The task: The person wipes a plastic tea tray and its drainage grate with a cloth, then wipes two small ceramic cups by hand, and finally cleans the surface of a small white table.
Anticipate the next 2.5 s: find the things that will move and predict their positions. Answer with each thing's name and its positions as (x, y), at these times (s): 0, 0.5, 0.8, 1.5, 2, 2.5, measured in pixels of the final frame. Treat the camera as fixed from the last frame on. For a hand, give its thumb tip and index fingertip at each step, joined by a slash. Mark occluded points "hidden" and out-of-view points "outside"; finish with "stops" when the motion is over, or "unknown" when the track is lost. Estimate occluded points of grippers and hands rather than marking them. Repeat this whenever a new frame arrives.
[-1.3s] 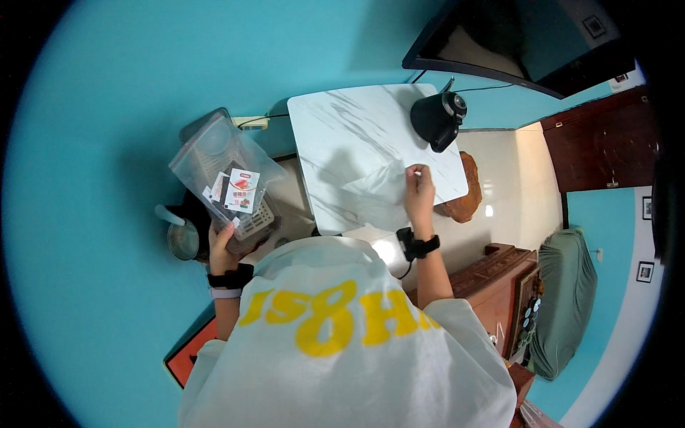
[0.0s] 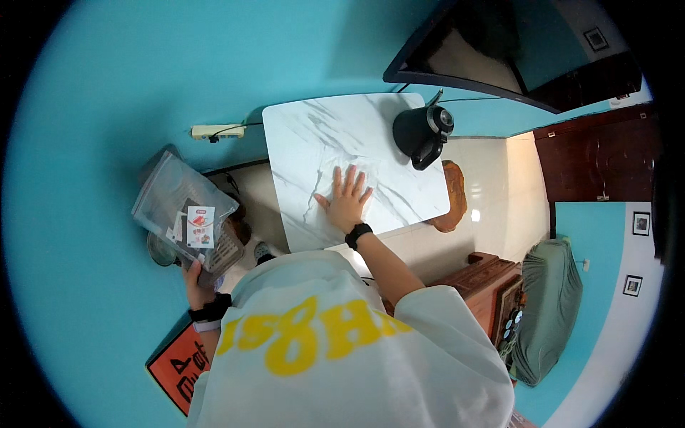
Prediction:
gray plastic tea tray with clear bag of packets: (187, 217) (181, 233) (179, 247) (182, 257) (179, 245) (183, 224)
thin white wiping cloth: (342, 182) (354, 132) (372, 116) (300, 123) (285, 125) (300, 215)
left hand: (193, 262)/(190, 245) (192, 275)/(195, 267) (188, 284)/(198, 281) (204, 299)/(204, 287) (201, 286)/(199, 272) (193, 268)/(192, 252)
right hand: (316, 196)/(339, 169) (338, 130)/(368, 115) (356, 106)/(380, 98) (282, 133)/(297, 108) (281, 149)/(276, 124) (304, 240)/(288, 216)

